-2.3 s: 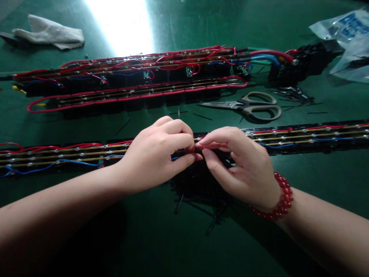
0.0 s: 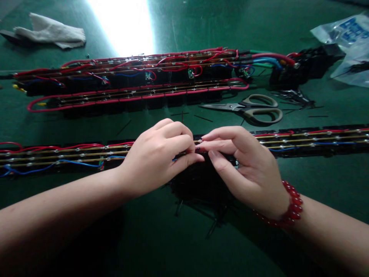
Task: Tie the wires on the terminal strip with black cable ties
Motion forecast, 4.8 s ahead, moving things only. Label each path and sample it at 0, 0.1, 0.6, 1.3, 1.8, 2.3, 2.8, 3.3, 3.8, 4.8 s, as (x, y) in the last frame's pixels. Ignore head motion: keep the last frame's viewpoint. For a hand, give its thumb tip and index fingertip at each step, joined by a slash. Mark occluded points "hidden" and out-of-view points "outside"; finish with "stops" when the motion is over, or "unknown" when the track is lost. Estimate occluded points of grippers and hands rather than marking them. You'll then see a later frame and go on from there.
black cable tie: (197, 146) (196, 147) (197, 149) (200, 151) (199, 153) (201, 155) (202, 153) (201, 151) (203, 151) (201, 147)
left hand: (201, 154)/(189, 155) (201, 154)/(188, 155) (193, 148)/(193, 149) (200, 154)/(195, 152) (195, 155)/(196, 152) (197, 153)/(194, 153) (193, 153)/(197, 152) (194, 151)/(194, 151) (192, 152)/(187, 157) (189, 152)/(192, 153)
right hand: (211, 153)/(203, 142) (209, 155)/(201, 143) (212, 159)/(201, 153) (205, 153)/(200, 154) (205, 153)/(199, 158) (208, 153)/(206, 161) (208, 155)/(204, 158) (208, 150)/(202, 155) (213, 149)/(214, 152) (203, 152)/(199, 152)

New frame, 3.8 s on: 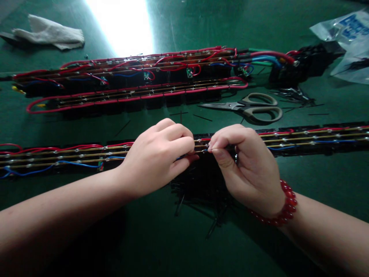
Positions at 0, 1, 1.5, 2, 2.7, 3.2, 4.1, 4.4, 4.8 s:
left hand: (191, 152)/(186, 157) (188, 151)/(191, 153) stops
right hand: (212, 148)/(213, 151) (202, 152)/(198, 152) (204, 153)/(200, 157) (205, 156)/(201, 160) stops

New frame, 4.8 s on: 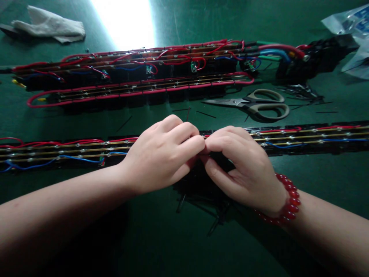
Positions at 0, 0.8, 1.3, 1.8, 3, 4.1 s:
left hand: (192, 149)/(195, 147) (192, 150)/(196, 147) (192, 149)/(196, 147) (192, 150)/(197, 147) (190, 148)/(194, 148) (191, 157)/(193, 155)
right hand: (207, 154)/(202, 156) (206, 154)/(201, 156) (206, 154)/(201, 156) (207, 154)/(202, 157) (208, 151)/(199, 156) (208, 160)/(208, 169)

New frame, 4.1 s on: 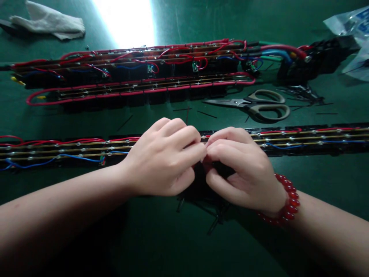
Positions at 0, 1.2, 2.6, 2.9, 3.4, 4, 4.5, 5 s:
long black terminal strip with wires: (164, 148) (164, 148) (163, 146) (162, 146) (187, 147) (199, 144) (203, 145) (204, 146)
black cable tie: (206, 153) (204, 157) (203, 159) (205, 158) (205, 173) (212, 161) (214, 142) (208, 145)
left hand: (192, 158)/(194, 155) (199, 181)/(188, 180) (193, 164)/(175, 151) (157, 152)/(157, 157) (182, 154)/(188, 130) (194, 156)/(191, 137) (193, 149)/(188, 140) (202, 150)/(210, 139)
right hand: (209, 161)/(209, 169) (210, 157)/(207, 161) (212, 163)/(207, 171) (216, 164)/(213, 174) (216, 173)/(216, 183) (220, 165)/(218, 170) (220, 147)/(217, 150) (209, 148)/(208, 152)

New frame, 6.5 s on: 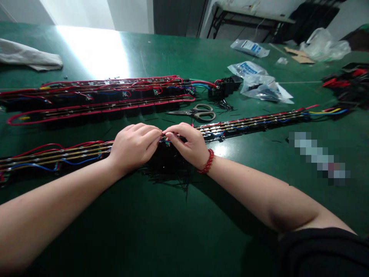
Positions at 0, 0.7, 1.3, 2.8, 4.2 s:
long black terminal strip with wires: (163, 141) (151, 150) (153, 156) (169, 145) (169, 144)
black cable tie: (164, 135) (171, 138) (178, 143) (169, 137) (171, 135)
left hand: (160, 138)/(160, 137) (139, 145)/(138, 130) (129, 153)/(122, 143) (167, 129)/(167, 138) (167, 133)/(169, 133)
right hand: (166, 134)/(162, 135) (173, 143)/(167, 136) (178, 146)/(174, 142) (172, 141)/(166, 140) (173, 137)/(173, 139)

